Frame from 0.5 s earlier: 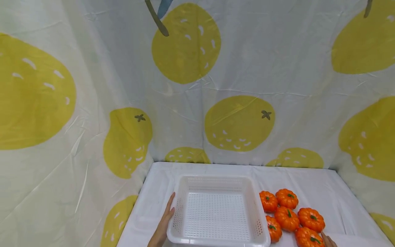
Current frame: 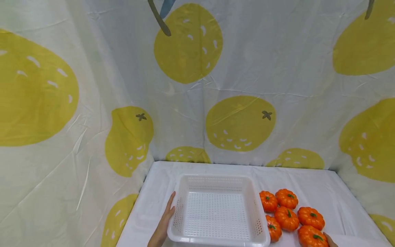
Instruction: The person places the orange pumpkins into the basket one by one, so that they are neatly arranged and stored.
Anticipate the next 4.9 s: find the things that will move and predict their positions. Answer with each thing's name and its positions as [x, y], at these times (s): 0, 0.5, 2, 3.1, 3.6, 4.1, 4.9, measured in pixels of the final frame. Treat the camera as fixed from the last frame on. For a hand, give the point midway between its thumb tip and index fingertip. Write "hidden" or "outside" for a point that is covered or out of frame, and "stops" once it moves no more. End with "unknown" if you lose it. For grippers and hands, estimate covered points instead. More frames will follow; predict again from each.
small orange pumpkin: hidden [304, 220] [234, 188] [206, 190] [199, 193] [196, 199] [196, 198]

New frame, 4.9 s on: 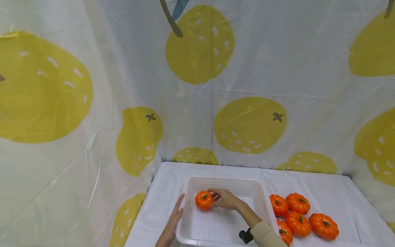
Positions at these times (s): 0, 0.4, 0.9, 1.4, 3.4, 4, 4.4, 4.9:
right hand: [213, 200] [212, 199] [221, 192] [254, 185] [337, 229] unknown

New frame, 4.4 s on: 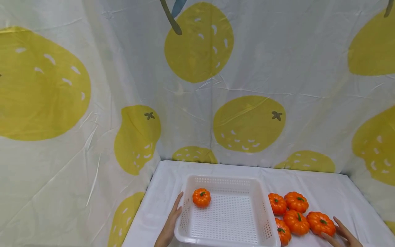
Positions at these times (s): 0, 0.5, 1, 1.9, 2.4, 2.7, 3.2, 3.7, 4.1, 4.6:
small orange pumpkin: [321, 224] [320, 223] [316, 208] [275, 183] [258, 184] [253, 186] [246, 185] [233, 184] [225, 184] [221, 189]

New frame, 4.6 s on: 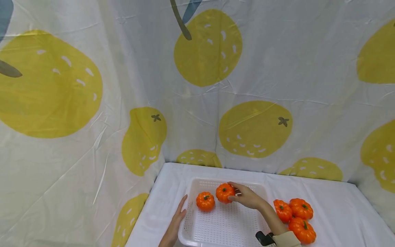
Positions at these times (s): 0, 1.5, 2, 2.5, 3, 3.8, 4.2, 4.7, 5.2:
small orange pumpkin: [225, 193] [224, 202] stops
right hand: [232, 192] [233, 204] [232, 203] [249, 194] [285, 194] [323, 216] [320, 215] [312, 209] [308, 209]

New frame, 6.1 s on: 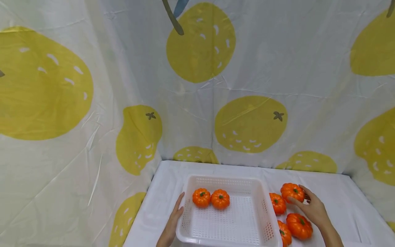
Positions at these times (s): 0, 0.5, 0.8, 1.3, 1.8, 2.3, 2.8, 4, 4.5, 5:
small orange pumpkin: [293, 193] [283, 182] [271, 180] [259, 180] [247, 182] [238, 185] [238, 191] [240, 200] stops
right hand: [301, 191] [291, 180] [280, 178] [266, 179] [254, 180] [244, 183] [243, 189] [245, 198] [246, 199] [253, 187]

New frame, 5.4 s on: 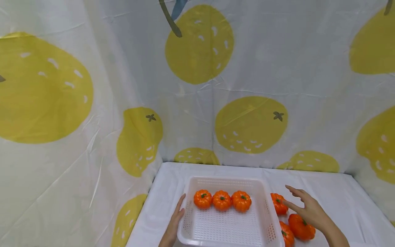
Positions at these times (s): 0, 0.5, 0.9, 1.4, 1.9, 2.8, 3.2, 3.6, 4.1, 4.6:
small orange pumpkin: [302, 228] [302, 228] [302, 226] [304, 223] [303, 219] [301, 217] [301, 215] [301, 214] [300, 208] [291, 193]
right hand: [288, 196] [308, 221] [306, 225] [307, 224] [305, 219] [309, 217] [309, 217] [311, 218] [312, 210] [302, 193]

